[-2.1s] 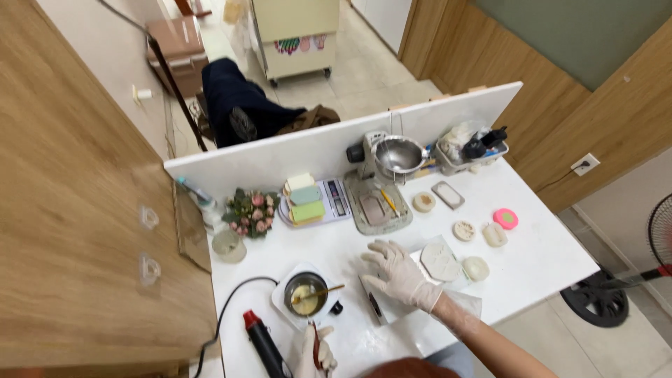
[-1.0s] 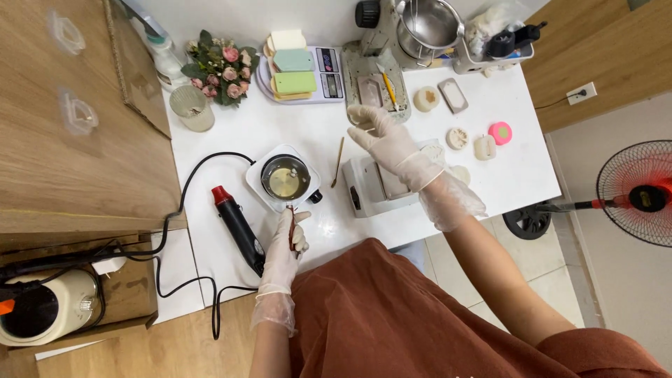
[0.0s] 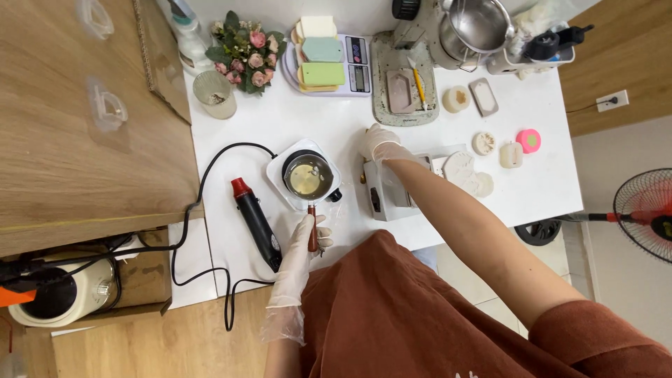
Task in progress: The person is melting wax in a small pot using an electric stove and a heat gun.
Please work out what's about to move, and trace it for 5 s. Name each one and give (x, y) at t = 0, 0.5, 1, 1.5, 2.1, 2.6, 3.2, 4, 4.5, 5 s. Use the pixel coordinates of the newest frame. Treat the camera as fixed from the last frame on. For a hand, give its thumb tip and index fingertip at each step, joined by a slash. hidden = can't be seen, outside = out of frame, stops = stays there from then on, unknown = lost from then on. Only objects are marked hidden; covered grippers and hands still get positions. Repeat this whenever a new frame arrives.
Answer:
small steel pot with wooden handle: (308, 176) (307, 181) (307, 179) (309, 177) (308, 176) (298, 174) (290, 181) hidden hidden (307, 193)
long gold spoon: (363, 173) (359, 175) (350, 138) (324, 175) (314, 189) stops
yellow-handled craft knife: (418, 84) (418, 84) (418, 84) (418, 84) (418, 84) (418, 84) (418, 84) (415, 85) (421, 73) (448, 89)
left hand: (305, 217)/(323, 217) (301, 220)/(317, 221) (306, 219)/(322, 221) (316, 219)/(329, 219) (307, 217)/(319, 216) (301, 219)/(315, 220) (300, 234)/(319, 232) unknown
right hand: (364, 142)/(375, 137) (366, 142)/(376, 136) (352, 130)/(358, 125) (333, 168)/(339, 158) (463, 182)/(450, 173) (532, 158)/(518, 155) (460, 106)/(457, 104) (413, 94)/(422, 75) (419, 91)/(424, 81) (453, 96)/(451, 93)

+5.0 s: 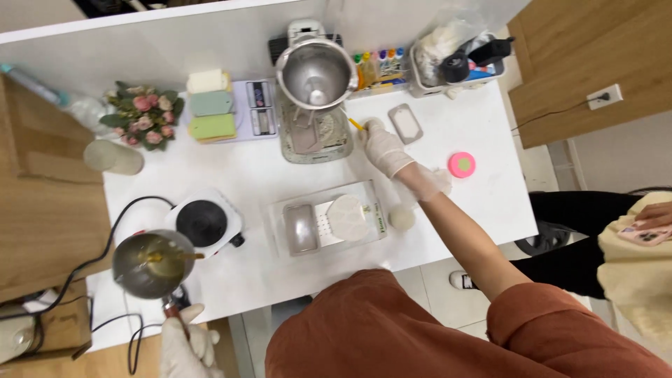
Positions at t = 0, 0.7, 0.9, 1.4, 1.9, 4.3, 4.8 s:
small steel pot with wooden handle: (153, 265) (117, 283) (110, 286) (109, 283) (117, 281) hidden hidden
yellow-handled craft knife: (356, 125) (240, 224) (248, 222) (226, 259) (241, 259) (319, 126) (319, 126)
white paper tissue: hidden hidden hidden hidden hidden (478, 48) (512, 13)
left hand: (178, 345)/(207, 334) (121, 342)/(152, 335) (114, 346)/(144, 338) (112, 342)/(139, 337) (121, 336)/(151, 331) unknown
right hand: (363, 131)/(366, 126) (263, 232)/(248, 216) (263, 229)/(257, 217) (250, 260)/(233, 245) (254, 258)/(243, 259) (473, 41)/(485, 42) (521, 25)/(517, 28)

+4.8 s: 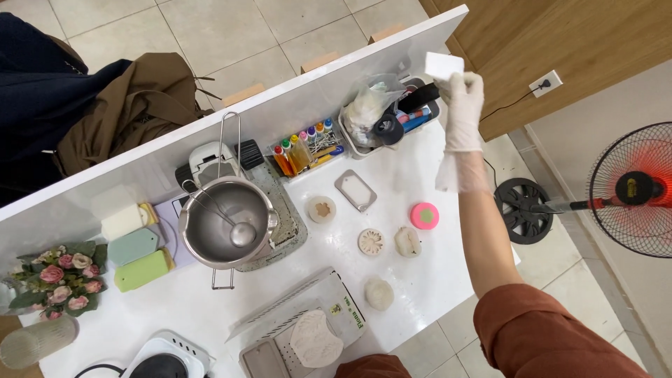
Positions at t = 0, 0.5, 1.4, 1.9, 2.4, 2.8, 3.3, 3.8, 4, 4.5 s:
small steel pot with wooden handle: hidden (132, 362) outside outside outside outside outside outside outside outside
white paper tissue: (443, 66) (242, 307) outside outside (198, 327) (182, 353) (201, 334) (199, 334) (180, 357) (170, 326)
right hand: (454, 78)/(453, 78) (277, 321)/(266, 307) outside outside (209, 353)/(180, 346) (195, 366)/(165, 363) (219, 350)/(183, 347) (211, 356)/(179, 348) (199, 367)/(160, 371) (184, 349)/(153, 345)

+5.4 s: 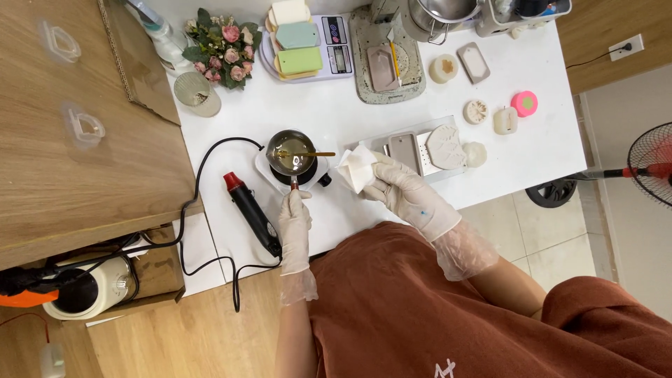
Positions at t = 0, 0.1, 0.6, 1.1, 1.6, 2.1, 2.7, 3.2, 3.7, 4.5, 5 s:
yellow-handled craft knife: (395, 60) (395, 60) (395, 60) (395, 60) (395, 60) (400, 49) (446, 74) (351, 207) (354, 191) (346, 172) (342, 165)
white paper tissue: (356, 168) (361, 165) (388, 112) (347, 20) (364, 23) (364, 23) (364, 23) (364, 23) hidden hidden hidden
left hand: (297, 192)/(309, 197) (299, 190)/(311, 194) (300, 195)/(310, 192) (295, 209)/(296, 206) (295, 210)/(292, 207) (294, 217)/(288, 213) (294, 228)/(291, 221) (282, 239)/(282, 232) (266, 249)/(269, 240) (265, 251)/(267, 242) (262, 253)/(264, 243)
right hand: (379, 167)/(361, 154) (385, 164)/(368, 151) (398, 99)/(391, 95) (374, 40)/(378, 29) (412, 63)/(414, 59) (406, 67)/(409, 59) (455, 81)/(460, 82) (373, 234)/(360, 204) (360, 211)/(363, 184) (354, 188)/(352, 166) (354, 188)/(350, 163)

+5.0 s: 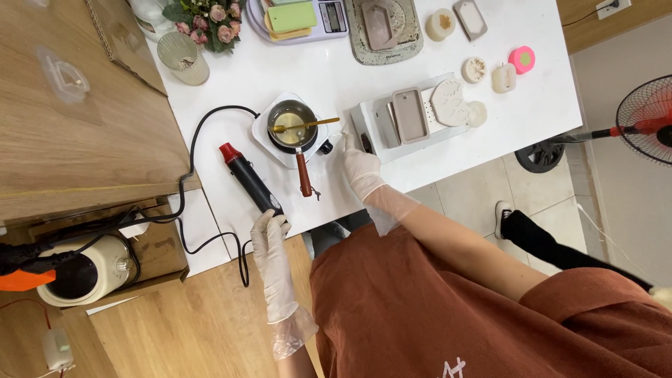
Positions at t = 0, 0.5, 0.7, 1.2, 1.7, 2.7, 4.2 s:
yellow-handled craft knife: (343, 132) (347, 128) (343, 127) (351, 134) (342, 132) (344, 132) (326, 142)
left hand: (273, 221)/(273, 212) (278, 217)/(276, 209) (277, 220)/(276, 211) (276, 221)/(276, 212) (277, 217)/(279, 208) (295, 177)/(293, 174) (303, 161)/(314, 173)
right hand: (357, 156)/(351, 129) (356, 157)/(354, 125) (354, 150)/(351, 121) (356, 160)/(354, 136) (356, 160)/(349, 134) (354, 148)/(353, 121) (363, 162)/(334, 138)

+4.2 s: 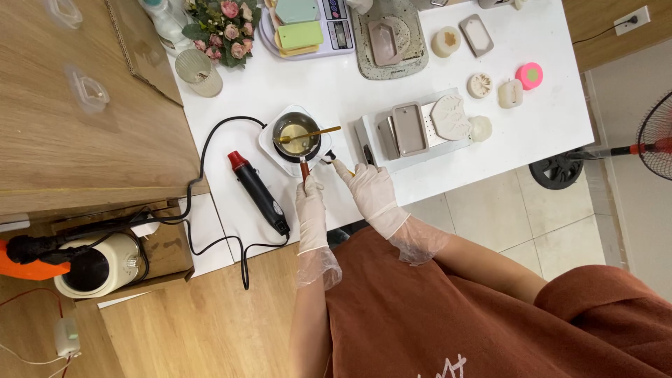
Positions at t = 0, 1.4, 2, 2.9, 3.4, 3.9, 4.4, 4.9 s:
small steel pot with wooden handle: (296, 136) (299, 136) (300, 134) (294, 138) (251, 145) (269, 143) (272, 148) (272, 149)
yellow-handled craft knife: (330, 160) (343, 158) (337, 173) (355, 156) (349, 127) (300, 148) (312, 157) (323, 161)
left hand: (308, 177)/(319, 188) (309, 178)/(319, 188) (309, 178)/(319, 188) (301, 181)/(312, 192) (267, 196)/(280, 209) (286, 192)/(301, 202) (288, 194)/(302, 206) (287, 197)/(301, 208)
right hand: (366, 179)/(337, 155) (359, 175)/(351, 154) (356, 191)/(346, 168) (368, 167)/(359, 150) (362, 144)/(353, 125) (327, 165)/(306, 145) (352, 173)/(319, 152) (356, 174)/(328, 155)

